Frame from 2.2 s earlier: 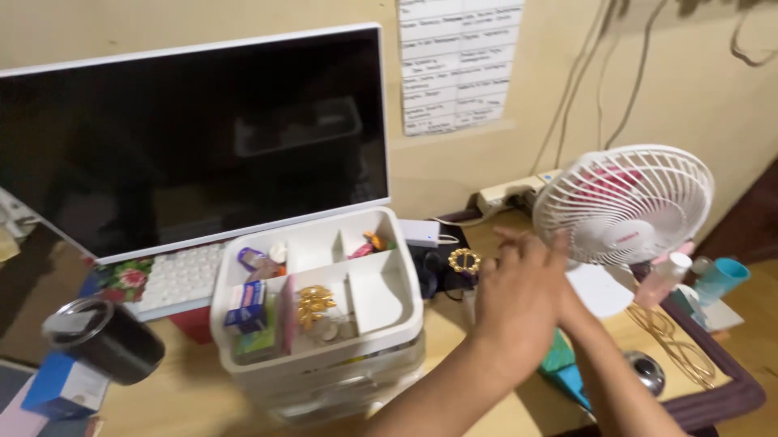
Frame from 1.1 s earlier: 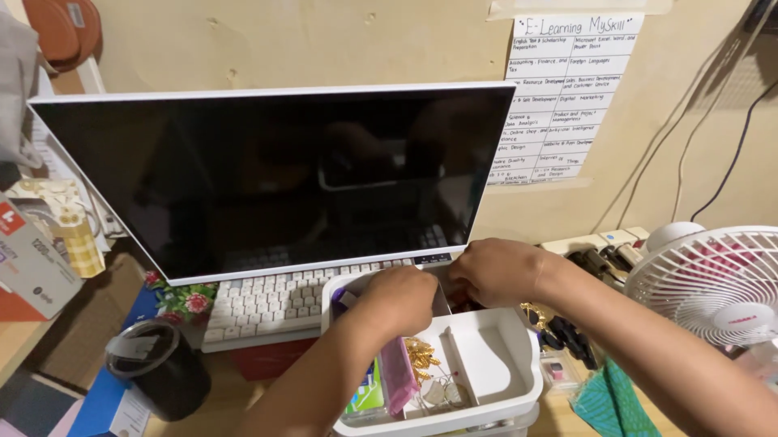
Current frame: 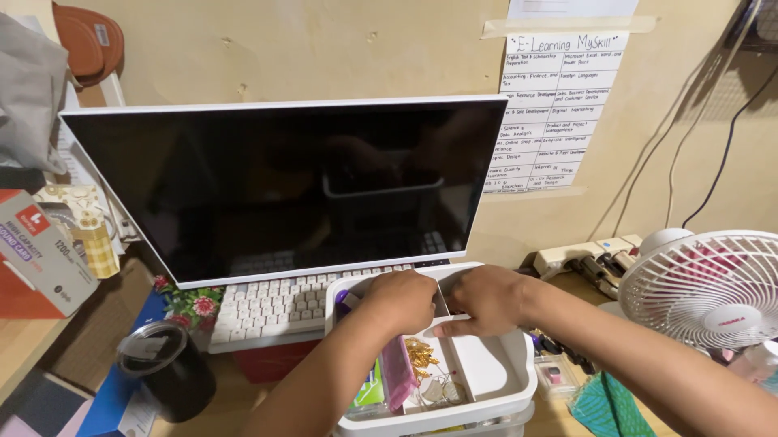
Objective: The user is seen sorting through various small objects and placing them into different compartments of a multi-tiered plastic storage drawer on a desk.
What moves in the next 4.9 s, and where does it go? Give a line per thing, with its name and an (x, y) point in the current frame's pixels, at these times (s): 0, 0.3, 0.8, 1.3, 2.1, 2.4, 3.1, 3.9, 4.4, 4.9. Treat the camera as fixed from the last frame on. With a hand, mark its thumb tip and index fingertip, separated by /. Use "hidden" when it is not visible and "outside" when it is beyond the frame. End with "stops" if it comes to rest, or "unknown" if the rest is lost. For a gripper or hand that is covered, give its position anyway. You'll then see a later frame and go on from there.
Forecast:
bunch of small colorful hair clips: hidden hidden hidden hidden (533, 362) (528, 382) stops
small pink bottle with white cap: (366, 300) (366, 300) (366, 300) (366, 300) (366, 300) (366, 300) (364, 307) (361, 314) (374, 284) (370, 253)
small purple and clear container: (346, 300) (346, 300) (346, 300) (346, 300) (346, 300) (346, 300) hidden hidden hidden (348, 269)
left hand: (428, 309)/(425, 303) (426, 306)/(426, 300) (661, 332)/(644, 308) (515, 357)/(507, 341) (511, 353)/(509, 337) (605, 333)/(587, 310) (421, 258)/(421, 254) (350, 285)/(338, 284) (354, 263)/(351, 248) (375, 271)/(361, 247)
right hand: (437, 337)/(460, 320) (441, 315)/(468, 312) (576, 257)/(572, 282) (546, 309)/(545, 330) (565, 309)/(559, 316) (578, 301)/(568, 304) (454, 262)/(449, 261) (380, 309)/(378, 302) (386, 274)/(374, 267) (384, 243)/(376, 229)

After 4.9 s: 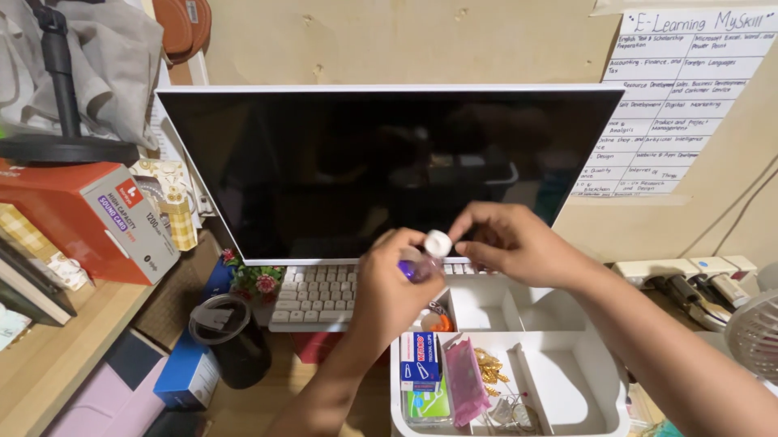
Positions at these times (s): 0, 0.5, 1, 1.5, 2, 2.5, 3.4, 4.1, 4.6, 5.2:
small pink bottle with white cap: (433, 251) (418, 243) (476, 206) (638, 348) (659, 357) (651, 355) hidden hidden hidden hidden
small purple and clear container: (410, 266) (395, 260) (458, 238) (672, 356) hidden hidden hidden hidden (652, 412) (652, 412)
small orange-capped bottle: (438, 323) (477, 296) (525, 265) (700, 382) (688, 377) hidden hidden hidden hidden (745, 407)
pink plastic pouch: (466, 381) (466, 381) (466, 381) (466, 381) (466, 381) (466, 381) (466, 381) (467, 379) (480, 306) (685, 278)
blue paper clip box: (419, 358) (419, 358) (419, 358) (419, 358) (419, 358) (419, 358) (419, 358) (432, 362) (432, 343) (726, 337)
left hand: (444, 276)/(431, 250) (433, 260)/(415, 241) (524, 229)/(505, 212) (697, 364)/(670, 350) (691, 372)/(685, 347) (673, 359)/(666, 345) outside (446, 432)/(448, 352) (456, 394)/(445, 320) (720, 342)/(730, 281)
right hand: (457, 248)/(449, 233) (432, 322)/(437, 310) (534, 284)/(516, 264) (695, 384)/(690, 371) (688, 383)/(689, 371) (695, 381)/(701, 357) (721, 344)/(691, 315) (494, 377)/(469, 370) (507, 321)/(515, 314) (704, 300)/(695, 280)

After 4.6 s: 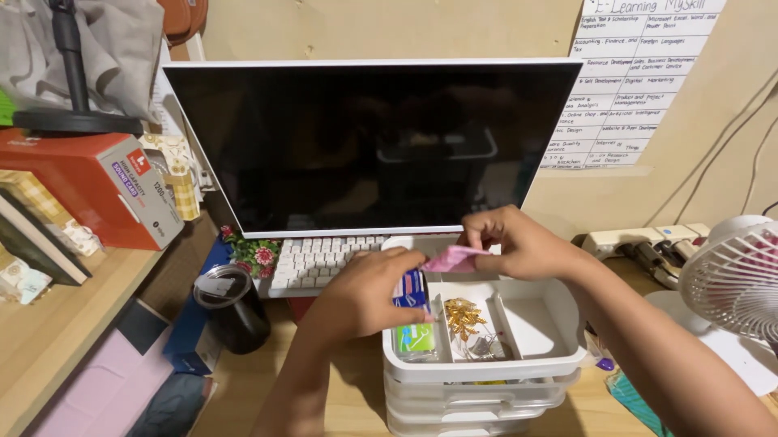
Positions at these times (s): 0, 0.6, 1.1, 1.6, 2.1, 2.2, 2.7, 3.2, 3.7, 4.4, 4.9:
pink plastic pouch: (455, 259) (630, 229) (622, 312) stops
blue paper clip box: (411, 289) (656, 272) (631, 291) (613, 305) (600, 315) stops
clear hinged case with green label: (415, 336) (415, 336) (415, 336) (415, 336) (415, 336) (429, 316) (422, 318) (448, 277) (505, 252) (424, 265) (440, 270)
left hand: (429, 321)/(421, 264) (650, 274)/(658, 222) (619, 323)/(620, 296) (690, 303)/(693, 269) (489, 281)/(485, 249) (443, 282)/(441, 260) (417, 291)/(411, 280) (448, 260)/(444, 237) (491, 243)/(508, 229) (448, 281)/(424, 241) (455, 306)/(429, 243)
right hand: (476, 267)/(482, 260) (642, 244)/(635, 228) (643, 316)/(640, 305) (632, 288)/(622, 273) (503, 306)/(482, 280) (475, 321)/(461, 299) (451, 295)/(438, 285) (462, 261)/(465, 246) (540, 243)/(528, 228) (475, 279)/(438, 233) (461, 221)/(445, 209)

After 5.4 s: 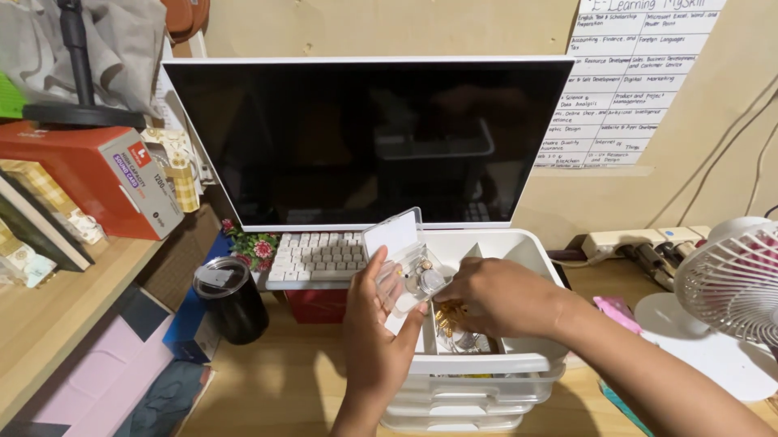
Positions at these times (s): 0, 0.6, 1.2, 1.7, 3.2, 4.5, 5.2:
gold leaf-shaped jewelry: (447, 318) (463, 311) (452, 232) (406, 272) (400, 295) stops
right hand: (457, 328)/(431, 304) (476, 269)/(466, 267) (481, 192)/(479, 190) (417, 227)/(420, 228) (410, 292)/(408, 285) (401, 287)/(399, 278) (419, 292)/(411, 286)

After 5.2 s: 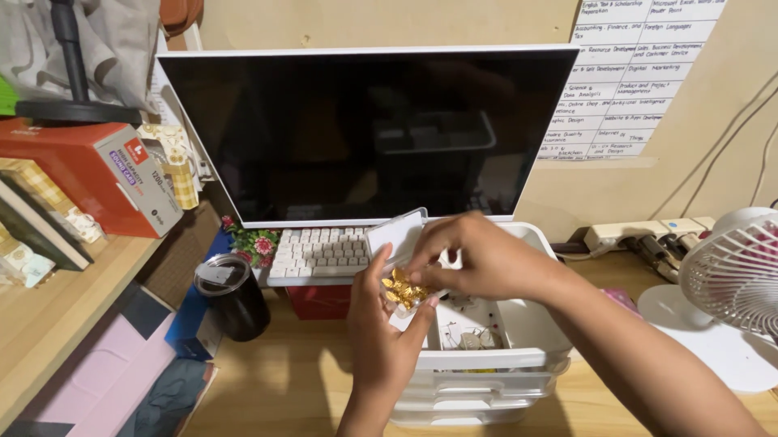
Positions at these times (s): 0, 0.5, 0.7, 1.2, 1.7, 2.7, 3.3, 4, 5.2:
clear hinged case with green label: (405, 277) (422, 292) (421, 288) (422, 287) (413, 289) (417, 285) (422, 266) stops
gold leaf-shaped jewelry: (404, 290) (415, 301) (415, 299) (415, 297) (408, 300) (410, 296) (416, 274) stops
silver coin: hidden hidden hidden (480, 344) (480, 344) (480, 344) (480, 344) (480, 344) (446, 264)
silver coin: hidden (463, 344) (463, 344) (463, 344) (463, 344) (463, 344) (461, 328) (448, 262) hidden
left hand: (434, 299)/(387, 247) (432, 315)/(420, 279) (431, 311)/(418, 276) (433, 309)/(416, 275) (428, 310)/(409, 279) (434, 307)/(409, 278) (437, 286)/(414, 256) stops
right hand: (421, 289)/(413, 283) (496, 318)/(469, 308) (479, 319)/(477, 311) (489, 317)/(489, 314) (492, 300)/(500, 299) (490, 281)/(476, 275) (464, 324)/(461, 320) (456, 250)/(448, 247) (450, 254)/(448, 250)

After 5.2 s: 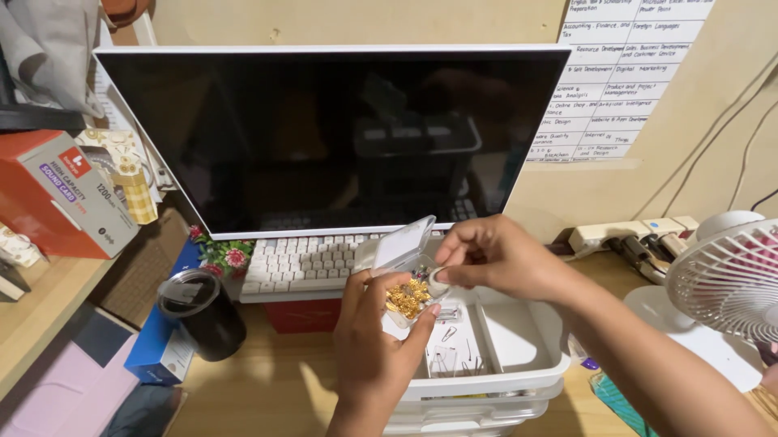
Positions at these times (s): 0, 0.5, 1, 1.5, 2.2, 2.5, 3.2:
silver coin: (438, 280) (428, 287) (424, 284) (424, 286) (423, 286) (424, 286) (446, 297)
left hand: (434, 309)/(404, 277) (431, 306)/(399, 276) (425, 306)/(392, 274) (423, 305)/(389, 274) (423, 304)/(390, 272) (423, 305)/(389, 275) (441, 314)/(380, 258)
right hand: (444, 274)/(442, 270) (436, 287)/(427, 280) (480, 350)/(462, 340) (466, 344)/(473, 338) (460, 337)/(442, 332) (452, 340)/(433, 331) (461, 248)/(428, 200)

